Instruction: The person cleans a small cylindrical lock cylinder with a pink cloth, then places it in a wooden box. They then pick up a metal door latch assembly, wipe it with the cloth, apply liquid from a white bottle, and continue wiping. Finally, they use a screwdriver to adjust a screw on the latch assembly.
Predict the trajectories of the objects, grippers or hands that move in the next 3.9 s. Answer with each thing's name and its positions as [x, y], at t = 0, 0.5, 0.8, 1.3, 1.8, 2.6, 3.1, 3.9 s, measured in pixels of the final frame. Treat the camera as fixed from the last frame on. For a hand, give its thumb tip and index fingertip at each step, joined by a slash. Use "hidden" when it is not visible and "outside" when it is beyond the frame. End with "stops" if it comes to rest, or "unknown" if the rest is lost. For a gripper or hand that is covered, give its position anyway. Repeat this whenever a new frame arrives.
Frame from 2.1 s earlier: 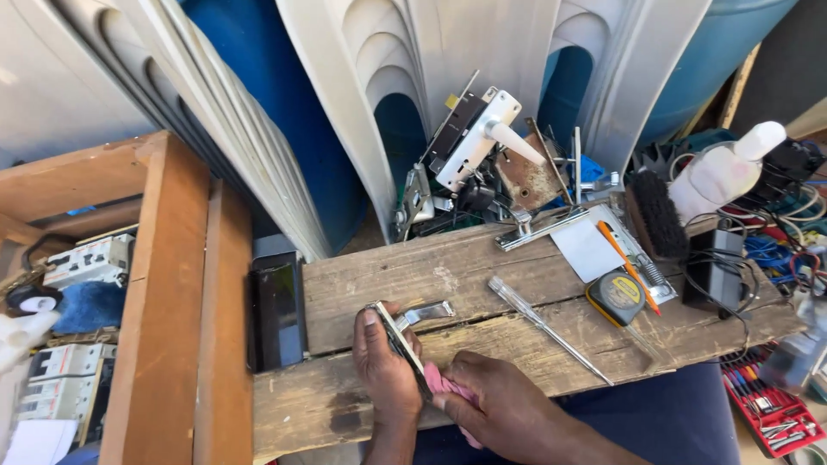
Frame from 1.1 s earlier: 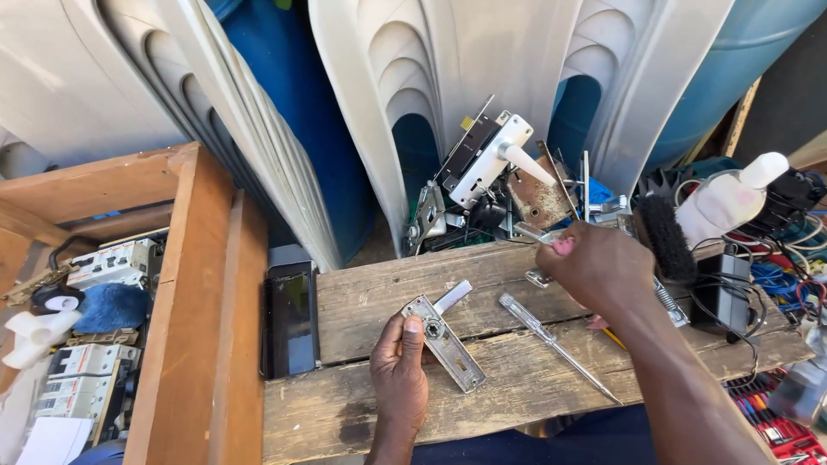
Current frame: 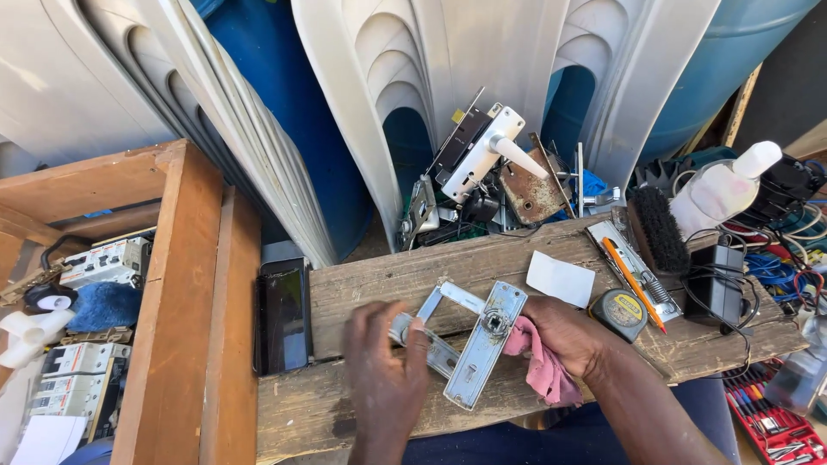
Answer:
chrome door handle with backplate: [430, 349] [404, 327] stops
chrome door handle with backplate: [485, 344] [454, 329] [448, 323] [461, 329] [443, 336] [429, 362] [410, 384] [426, 384]
pink cloth: [540, 364] [521, 356] [518, 363] stops
white plastic bottle: [717, 192] [717, 192] [717, 192] [717, 192] [756, 174] [567, 334] [563, 335] [550, 306]
clear-handled screwdriver: hidden hidden [531, 302] [549, 347] stops
left hand: [419, 322]/[413, 306] [464, 345]/[460, 333] [455, 339]/[437, 329] [481, 338]/[463, 292] [477, 359]/[460, 288] [402, 340]/[469, 288] [400, 343]/[469, 287] [405, 341]/[476, 291]
right hand: [499, 306]/[504, 316] [484, 296]/[483, 293] [538, 306]/[534, 292] [713, 209]/[817, 192] [769, 176]/[793, 206] [594, 331]/[591, 288] [589, 327]/[594, 274] [578, 298]/[583, 254]

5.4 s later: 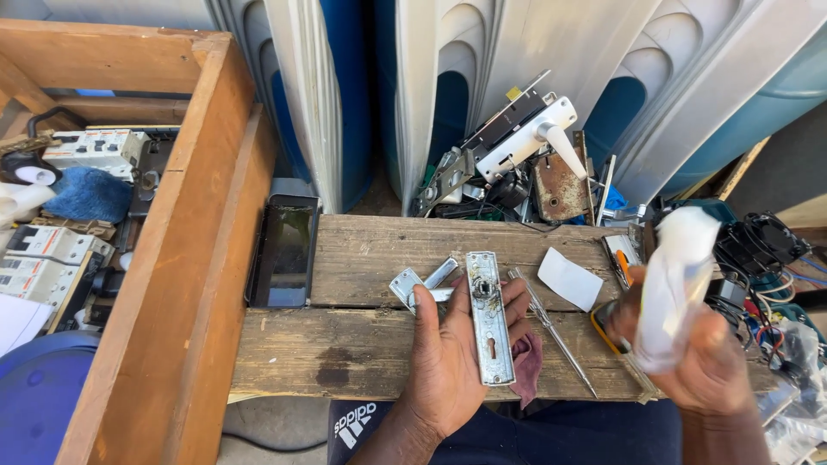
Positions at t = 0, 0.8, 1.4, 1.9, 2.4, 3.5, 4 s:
chrome door handle with backplate: [490, 318] [483, 305] [476, 304] [467, 299] [483, 299] [498, 299] [499, 329]
pink cloth: [526, 362] [526, 362] [514, 329] [499, 315] [509, 313] [522, 289] [514, 286]
white plastic bottle: [672, 291] [624, 225] stops
left hand: [414, 295]/[487, 259] [406, 282]/[484, 250] [410, 287]/[476, 250] [417, 296]/[456, 257] [428, 297]/[479, 257] [462, 305]/[497, 259] [451, 315]/[492, 269]
right hand: [715, 326]/[629, 273] [604, 243]/[652, 211] [516, 346]/[511, 335] [478, 337]/[480, 322] [492, 333]/[485, 322] [499, 281]/[498, 260] [504, 285]/[510, 258]

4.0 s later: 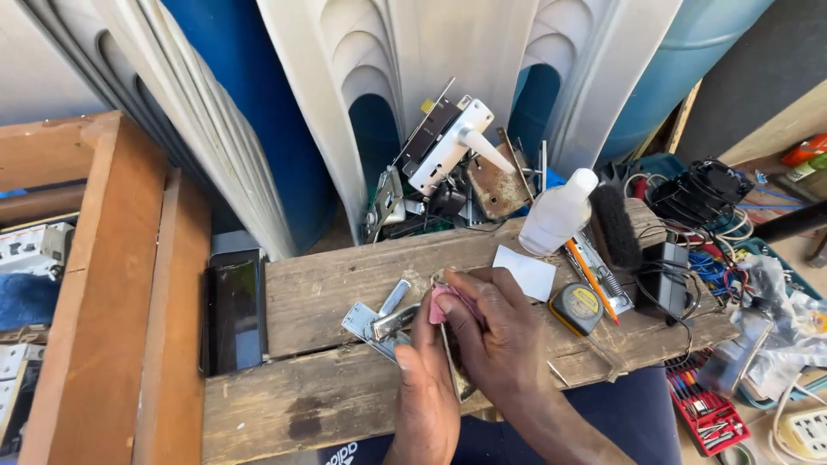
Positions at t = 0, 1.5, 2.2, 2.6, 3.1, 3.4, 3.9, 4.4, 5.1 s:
chrome door handle with backplate: [451, 346] [441, 310] [446, 321] [436, 317] [436, 319] [437, 329] [443, 320] [428, 305] [413, 314]
pink cloth: [448, 306] [453, 321] [459, 331] [464, 343] [447, 336] [472, 312] [467, 362] [447, 353] [440, 387]
left hand: [395, 348]/[439, 283] [391, 332]/[432, 292] [379, 336]/[426, 288] [372, 336]/[419, 285] [378, 332]/[414, 281] [382, 331]/[419, 276] [385, 337]/[423, 275] [369, 341]/[418, 266] [349, 355]/[392, 269]
right hand: [445, 303]/[449, 272] [435, 354]/[423, 340] [447, 333]/[446, 331] [435, 386]/[425, 381] [448, 351]/[447, 329] [471, 309]/[477, 300] [459, 365]/[445, 346] [443, 371]/[438, 344] [439, 396]/[434, 392]

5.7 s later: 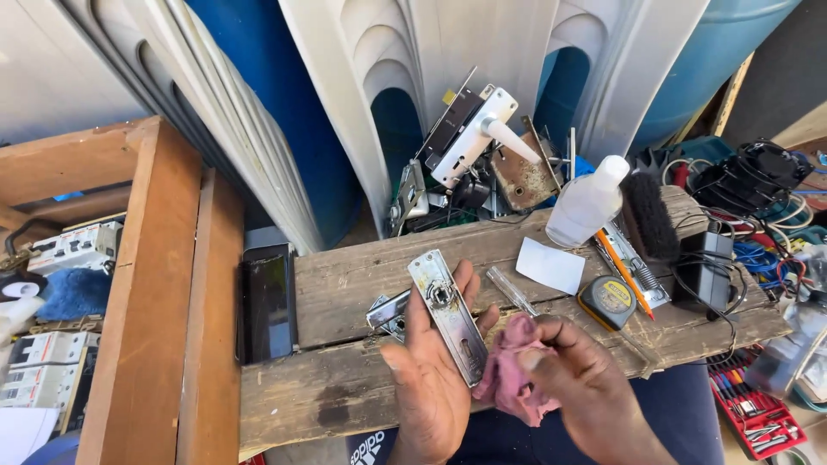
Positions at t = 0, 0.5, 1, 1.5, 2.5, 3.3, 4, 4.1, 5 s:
chrome door handle with backplate: [450, 318] [448, 315] [468, 329] [459, 332] [453, 320] [458, 355] [476, 358] [478, 358] [427, 308]
pink cloth: [514, 371] [479, 383] [478, 295] [474, 310] [487, 334] [512, 364] [522, 385] [527, 386] [479, 363]
left hand: [386, 355]/[431, 265] [388, 351]/[430, 272] [449, 341]/[442, 283] [470, 358]/[468, 286] [458, 334]/[491, 301] [443, 314]/[490, 368] [463, 329]/[503, 331] [466, 328]/[488, 386] [425, 312]/[438, 285]
right hand: [526, 357]/[522, 346] [478, 391]/[472, 383] [483, 274]/[478, 267] [478, 306]/[467, 283] [496, 339]/[475, 320] [496, 350]/[462, 322] [498, 350]/[502, 364] [507, 355]/[508, 368] [476, 294]/[462, 284]

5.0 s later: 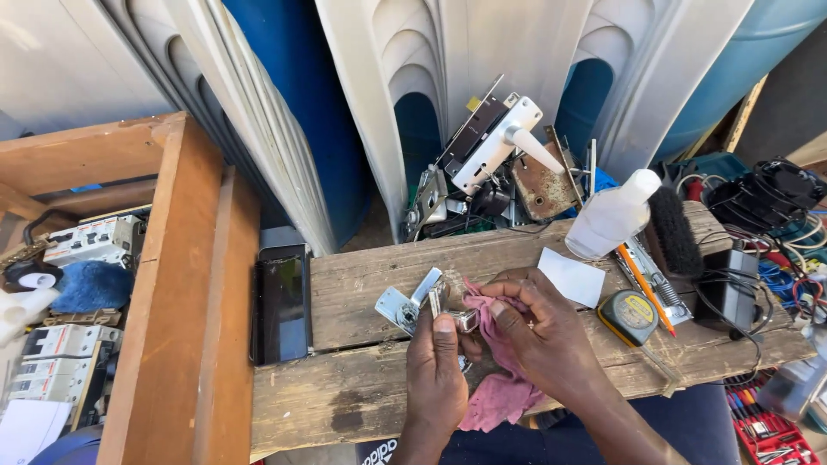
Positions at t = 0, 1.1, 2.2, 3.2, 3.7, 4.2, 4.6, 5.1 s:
chrome door handle with backplate: [446, 316] [450, 298] [449, 303] [462, 297] [466, 296] [469, 297] [467, 302] [463, 294]
pink cloth: [499, 375] [494, 352] [502, 367] [503, 360] [502, 358] [502, 366] [508, 353] [497, 365]
left hand: [445, 320]/[457, 293] [461, 302]/[444, 271] [464, 306]/[443, 279] [460, 304]/[453, 276] [466, 307]/[455, 277] [469, 309]/[458, 278] [462, 306]/[452, 277] [462, 304]/[453, 276]
right hand: [497, 304]/[483, 293] [490, 297]/[479, 291] [489, 310]/[483, 293] [482, 300]/[462, 298] [486, 293]/[464, 299] [484, 292]/[470, 295] [523, 307]/[510, 275] [476, 297]/[464, 301]

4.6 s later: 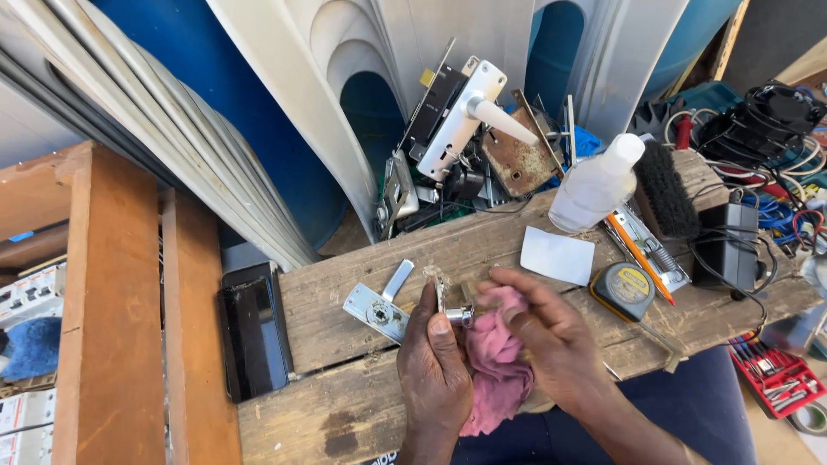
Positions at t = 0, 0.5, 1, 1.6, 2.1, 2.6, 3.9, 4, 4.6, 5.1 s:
chrome door handle with backplate: [446, 313] [441, 304] [444, 306] [426, 305] [455, 365] [465, 389] [442, 375] [459, 380] [479, 381] [485, 379]
pink cloth: [496, 362] [486, 375] [485, 379] [432, 328] [486, 357] [493, 379] [475, 402] [483, 388] [506, 385] [524, 406]
left hand: [439, 321]/[427, 283] [439, 319]/[429, 282] [442, 320]/[431, 283] [420, 318]/[436, 291] [429, 327]/[449, 324] [427, 326]/[453, 341] [426, 336]/[433, 339] [431, 332]/[440, 337] [442, 325]/[475, 306] [441, 310]/[491, 298]
right hand: [507, 309]/[489, 275] [455, 304]/[444, 308] [473, 290]/[454, 285] [442, 344]/[428, 327] [475, 401]/[461, 385] [499, 387]/[488, 378] [480, 412]/[475, 400] [482, 366]/[460, 356] [502, 362]/[491, 365] [500, 371]/[499, 380]

